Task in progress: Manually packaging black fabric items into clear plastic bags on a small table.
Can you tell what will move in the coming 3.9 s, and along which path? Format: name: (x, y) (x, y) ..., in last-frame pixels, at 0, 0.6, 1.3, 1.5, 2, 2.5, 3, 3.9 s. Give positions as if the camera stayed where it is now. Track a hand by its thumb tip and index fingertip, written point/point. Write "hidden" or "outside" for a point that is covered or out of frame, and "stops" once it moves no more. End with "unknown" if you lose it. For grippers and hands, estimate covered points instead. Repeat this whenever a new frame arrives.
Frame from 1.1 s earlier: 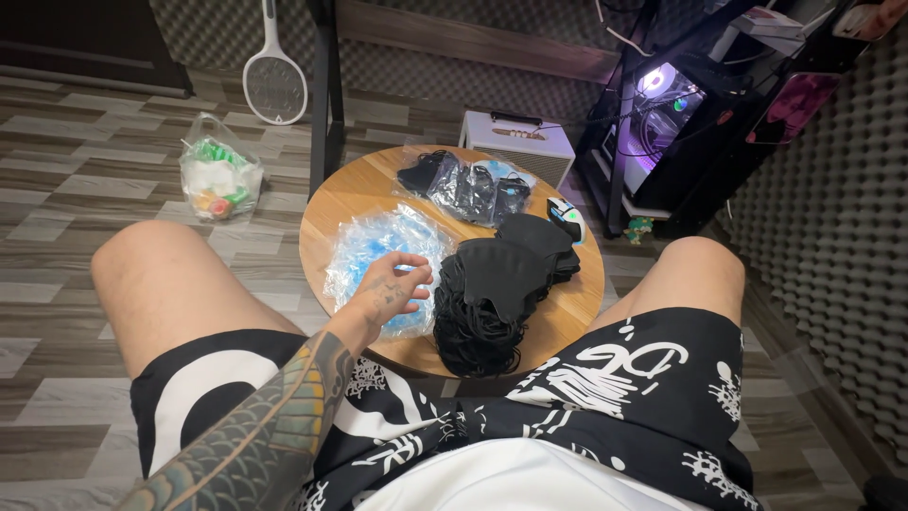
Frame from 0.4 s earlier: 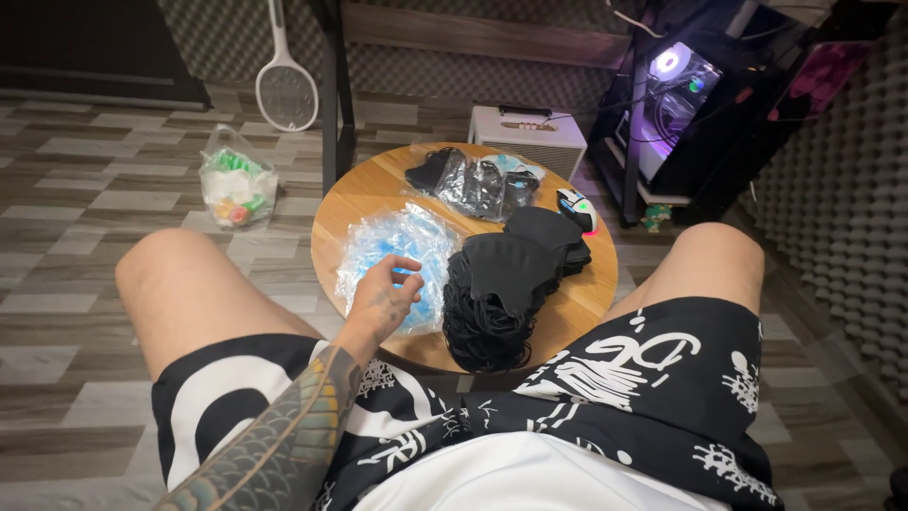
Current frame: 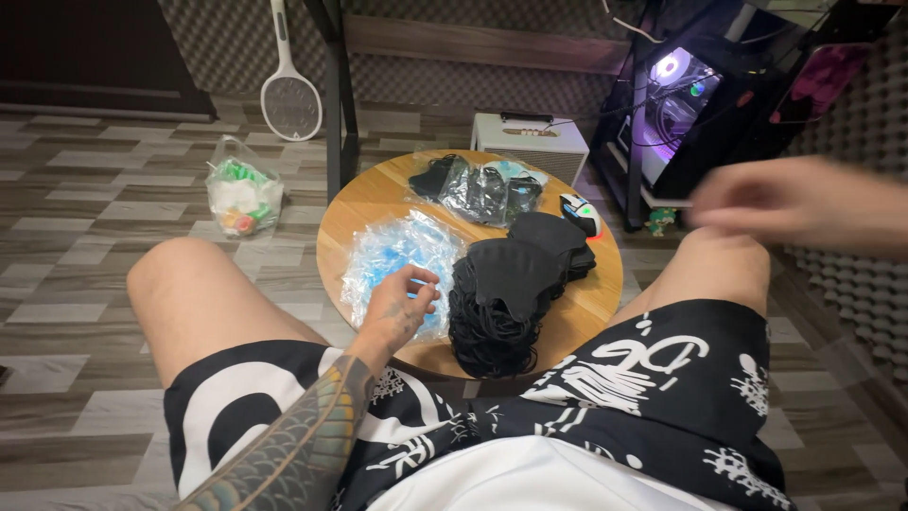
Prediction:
black fabric mask: (514, 273) (511, 271) (466, 290) (450, 276) (448, 284) (445, 285) (443, 283) (445, 278)
black fabric mask: hidden hidden hidden (511, 275) (514, 270) (515, 269) (520, 265) (466, 274)
left hand: (428, 284)/(438, 284) (428, 286)/(436, 282) (470, 262)/(464, 263) (450, 262)/(447, 267) (438, 277)/(432, 268) (437, 279)/(435, 266) (434, 277)/(432, 264) (450, 266)/(454, 256)
right hand: (708, 226)/(696, 224) (519, 280)/(525, 245) (477, 254)/(474, 246) (494, 241)/(494, 231) (525, 281)/(536, 252) (531, 280)/(542, 252) (545, 267)/(556, 240) (492, 259)/(494, 249)

